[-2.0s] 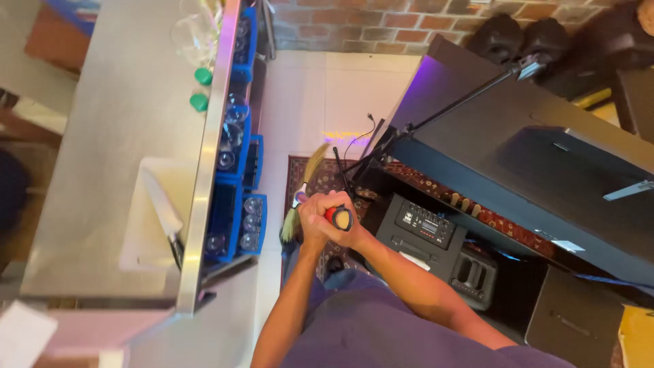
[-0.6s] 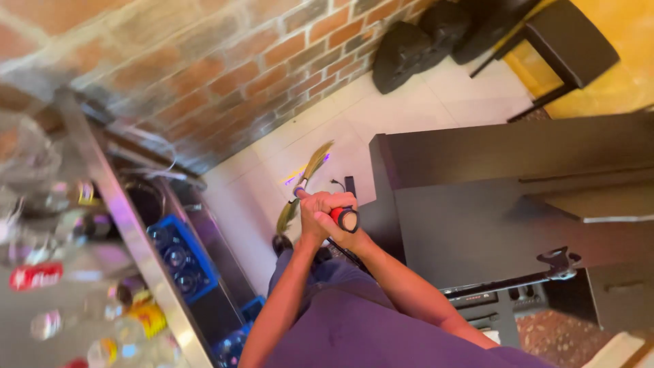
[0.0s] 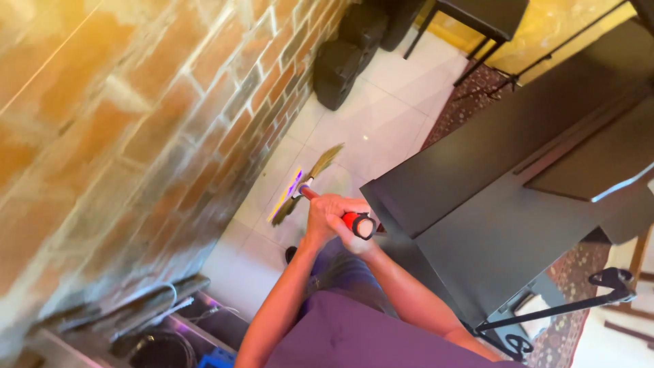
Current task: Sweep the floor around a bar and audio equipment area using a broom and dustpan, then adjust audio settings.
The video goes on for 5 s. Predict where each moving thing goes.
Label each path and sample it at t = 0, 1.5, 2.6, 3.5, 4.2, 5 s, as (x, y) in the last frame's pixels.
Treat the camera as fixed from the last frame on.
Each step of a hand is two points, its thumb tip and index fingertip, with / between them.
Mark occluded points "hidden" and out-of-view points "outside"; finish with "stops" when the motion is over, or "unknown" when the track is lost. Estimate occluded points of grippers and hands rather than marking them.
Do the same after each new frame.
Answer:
grass broom with red handle: (309, 193) outside (481, 1) (444, 44) (442, 51) (429, 74)
left hand: (353, 215)/(354, 209) (454, 36)/(454, 36) (473, 25)/(464, 28) (439, 58)/(436, 57) (433, 65)/(431, 65) (423, 83)/(419, 86)
right hand: (326, 217)/(337, 225) outside/(459, 3) (468, 33)/(461, 35) (435, 66)/(432, 70) (428, 78)/(428, 81) (418, 95)/(415, 97)

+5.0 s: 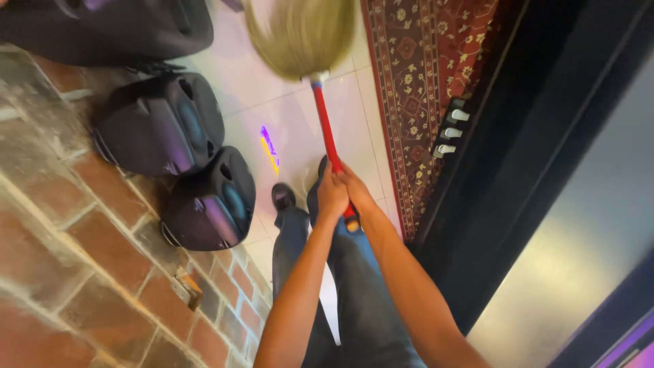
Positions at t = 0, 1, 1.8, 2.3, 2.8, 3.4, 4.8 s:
grass broom with red handle: (321, 105) (313, 160) (331, 181) (343, 143) (338, 154) (438, 130) outside
left hand: (337, 173)/(330, 161) (323, 228)/(320, 212) (339, 238)/(334, 227) (346, 216)/(339, 200) (339, 209)/(334, 194) (413, 226)/(404, 195) (476, 39)/(464, 29)
right hand: (341, 173)/(336, 162) (329, 223)/(328, 208) (334, 231)/(329, 221) (344, 209)/(338, 194) (344, 211)/(340, 199) (411, 228)/(403, 203) (485, 51)/(482, 36)

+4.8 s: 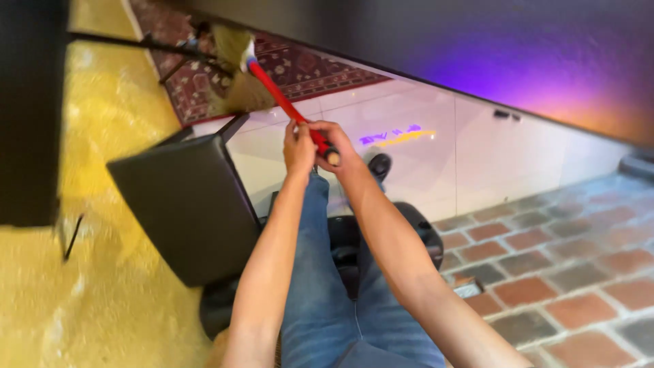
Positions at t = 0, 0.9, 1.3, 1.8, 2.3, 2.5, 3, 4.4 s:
grass broom with red handle: (263, 78) (433, 155) (470, 161) (352, 84) (444, 141) (473, 164) (521, 191) (483, 184)
left hand: (303, 124)/(296, 118) (428, 192)/(424, 184) (448, 205)/(445, 195) (352, 141)/(342, 131) (435, 181)/(430, 176) (463, 200)/(458, 194) (507, 224)/(499, 214) (471, 211)/(470, 211)
right hand: (312, 124)/(302, 123) (432, 190)/(430, 191) (457, 205)/(453, 202) (357, 143)/(351, 137) (445, 186)/(440, 181) (468, 204)/(465, 199) (505, 227)/(498, 218) (470, 210)/(466, 211)

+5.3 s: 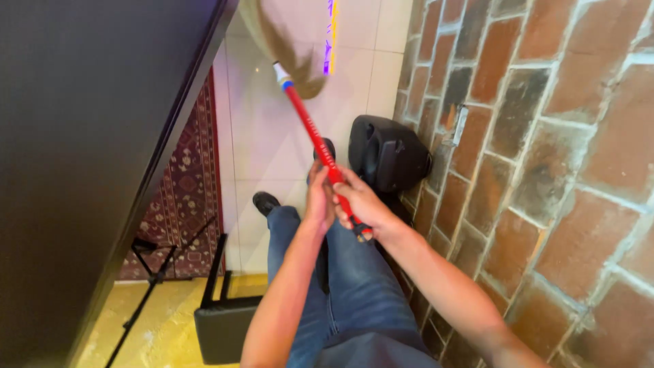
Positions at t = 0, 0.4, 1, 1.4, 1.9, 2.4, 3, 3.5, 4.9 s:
grass broom with red handle: (295, 101) (163, 220) (170, 212) (233, 96) (277, 29) (325, 58) (247, 111) (255, 36) (237, 210)
left hand: (324, 168)/(323, 156) (213, 243)/(211, 233) (200, 217)/(202, 211) (269, 125)/(272, 118) (306, 70)/(309, 69) (350, 115)/(339, 105) (292, 168)/(280, 154) (284, 79)/(276, 71) (277, 221)/(278, 220)
right hand: (338, 187)/(336, 166) (211, 247)/(205, 242) (202, 214)/(201, 220) (273, 122)/(267, 124) (310, 67)/(308, 74) (356, 114)/(346, 110) (299, 166)/(289, 161) (288, 84)/(284, 85) (279, 216)/(278, 222)

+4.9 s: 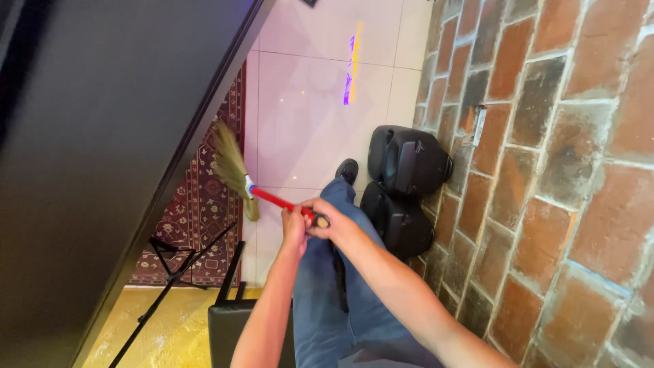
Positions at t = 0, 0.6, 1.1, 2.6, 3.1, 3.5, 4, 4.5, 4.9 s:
grass broom with red handle: (262, 194) (388, 66) (383, 81) (347, 194) (364, 64) (397, 54) (427, 12) outside outside
left hand: (299, 205)/(300, 206) (398, 89)/(406, 94) (383, 130)/(386, 138) (348, 193)/(346, 201) (356, 111)/(352, 102) (405, 85)/(407, 92) (437, 6)/(439, 13) outside (472, 19)/(465, 31)
right hand: (300, 204)/(299, 209) (390, 102)/(386, 104) (388, 132)/(386, 128) (333, 195)/(329, 194) (354, 107)/(348, 108) (402, 96)/(395, 103) (421, 29)/(418, 33) outside (470, 29)/(461, 26)

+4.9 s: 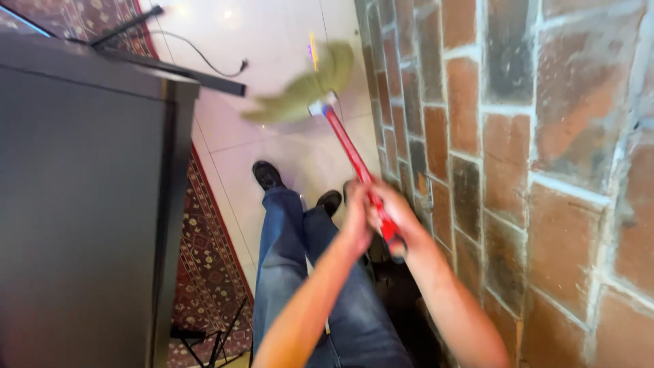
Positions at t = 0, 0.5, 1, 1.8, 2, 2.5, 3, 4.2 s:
grass broom with red handle: (335, 124) (324, 116) (253, 12) (285, 14) outside outside outside outside
left hand: (368, 186)/(370, 181) (341, 130)/(343, 133) (286, 57)/(274, 57) (293, 5)/(300, 11) outside outside outside outside
right hand: (372, 183)/(365, 176) (334, 138)/(326, 127) (293, 58)/(294, 65) (298, 21)/(294, 21) outside outside outside outside

